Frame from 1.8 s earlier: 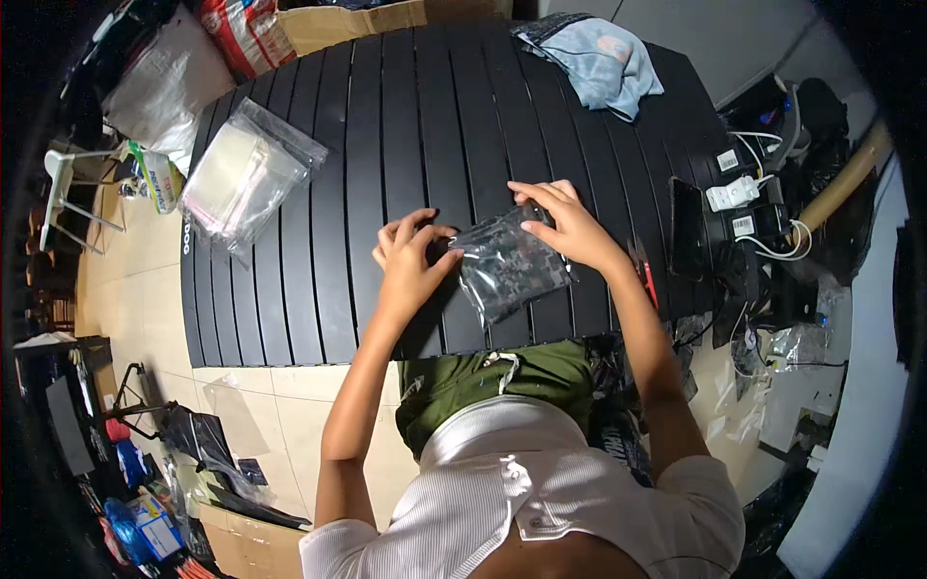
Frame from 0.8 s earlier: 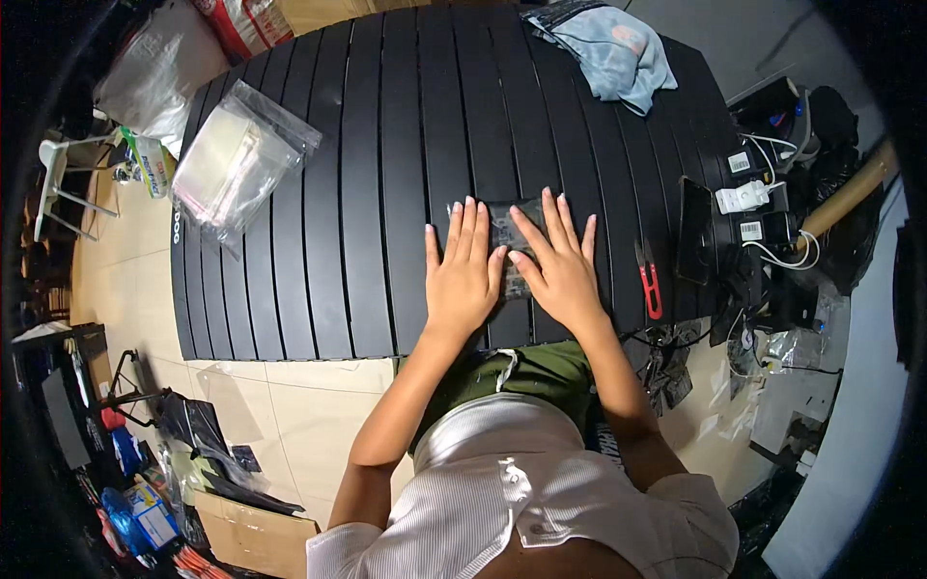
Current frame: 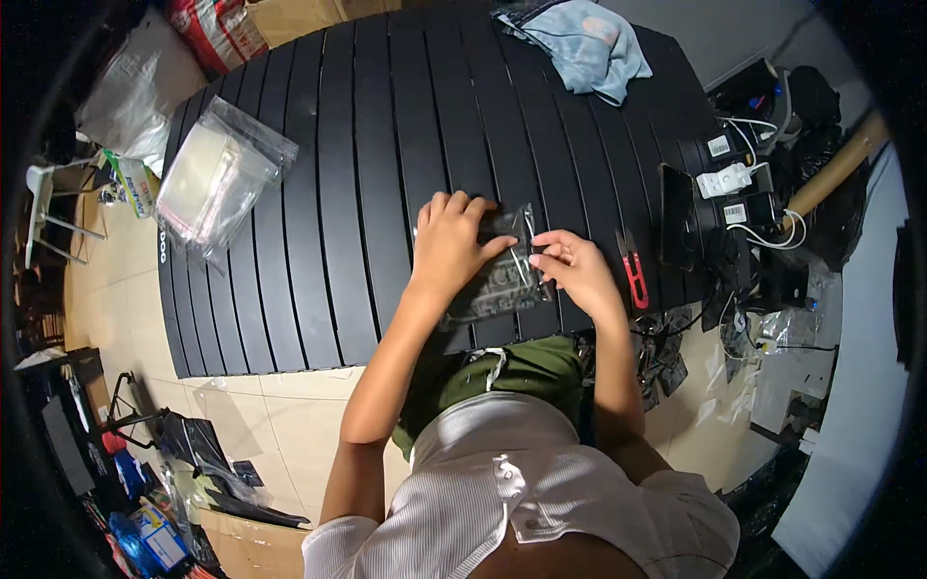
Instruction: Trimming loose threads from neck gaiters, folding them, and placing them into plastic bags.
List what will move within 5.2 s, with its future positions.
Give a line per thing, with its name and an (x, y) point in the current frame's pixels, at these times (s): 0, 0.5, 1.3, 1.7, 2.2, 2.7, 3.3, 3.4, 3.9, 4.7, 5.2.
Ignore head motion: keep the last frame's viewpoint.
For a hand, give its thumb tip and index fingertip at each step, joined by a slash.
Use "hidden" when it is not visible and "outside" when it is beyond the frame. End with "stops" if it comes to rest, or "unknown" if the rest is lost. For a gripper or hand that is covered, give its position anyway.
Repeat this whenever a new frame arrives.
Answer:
dark camouflage neck gaiter in clear plastic bag: (495, 271) (480, 276) (483, 285) (480, 294) (477, 297) (486, 292) (483, 288) (483, 290) (481, 290) (484, 301) (659, 288)
left hand: (506, 233)/(486, 202) (483, 247)/(465, 238) (486, 267)/(476, 252) (478, 250)/(479, 247) (487, 253)/(468, 251) (451, 226)/(441, 209) (473, 287)/(446, 249) (473, 287)/(446, 250) (459, 291)/(431, 252) (435, 338)/(408, 308) (560, 331)/(553, 258)
right hand: (536, 258)/(534, 244) (525, 266)/(519, 246) (529, 277)/(516, 255) (529, 282)/(512, 264) (520, 286)/(503, 261) (533, 283)/(515, 251) unknown

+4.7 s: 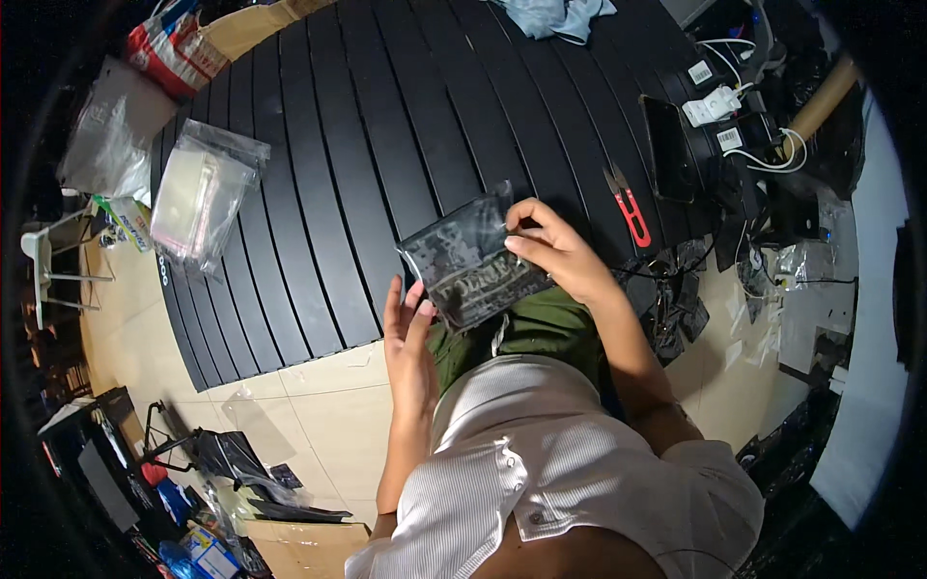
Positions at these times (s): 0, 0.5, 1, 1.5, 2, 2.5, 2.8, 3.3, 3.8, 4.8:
dark camouflage neck gaiter in clear plastic bag: (472, 261) (655, 218) (724, 303) hidden hidden hidden hidden hidden hidden hidden
light blue neck gaiter with orange logo: (553, 14) (553, 14) (553, 14) (553, 14) (553, 14) (553, 14) outside outside outside (422, 245)
left hand: (428, 307)/(400, 282) (551, 278)/(532, 202) (624, 227)/(632, 220) (500, 165)/(510, 159) (254, 227)/(228, 215) (260, 226)/(239, 209) (260, 229)/(246, 212) (375, 159)/(372, 129) (476, 118)/(499, 96) (276, 277)/(256, 259)
right hand: (510, 245)/(508, 226) (719, 284)/(723, 222) (703, 318)/(705, 316) (751, 230)/(773, 238) (361, 260)/(354, 262) (528, 32)/(531, 22) outside unknown

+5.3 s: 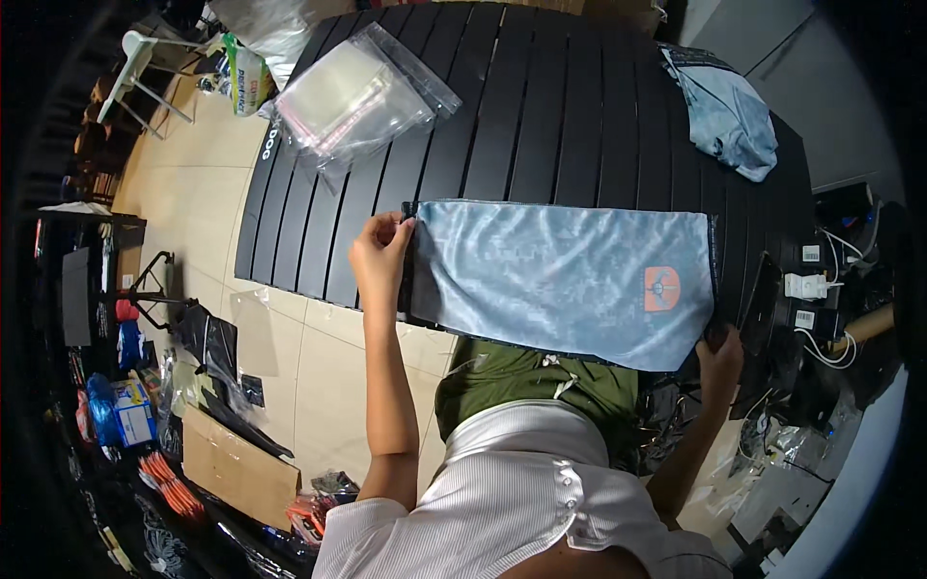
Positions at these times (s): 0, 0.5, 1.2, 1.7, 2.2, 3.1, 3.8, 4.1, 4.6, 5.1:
light blue neck gaiter with orange logo: (559, 279) (580, 278) (615, 277) (634, 255) (641, 255) (639, 253) (642, 253) stops
red thread snips: (704, 348) (696, 354) (737, 271) (714, 256) (615, 316) (616, 314) (622, 321) (613, 320) (614, 305) (613, 303)
left hand: (410, 221)/(399, 219) (409, 222)/(412, 242) (485, 209)/(533, 218) (508, 225)/(543, 227) (528, 261)/(562, 258) (551, 280)/(573, 296) (575, 297)/(583, 278) (558, 277)/(567, 265) (570, 296)/(573, 262) (573, 300)/(578, 265)
right hand: (709, 338)/(728, 323) (696, 342)/(710, 341) (731, 262)/(737, 272) (721, 269)/(718, 255) (591, 321)/(616, 305) (590, 322)/(615, 308) (591, 332)/(622, 316) (581, 326)/(613, 307) (582, 311)/(609, 302) (581, 306)/(608, 301)

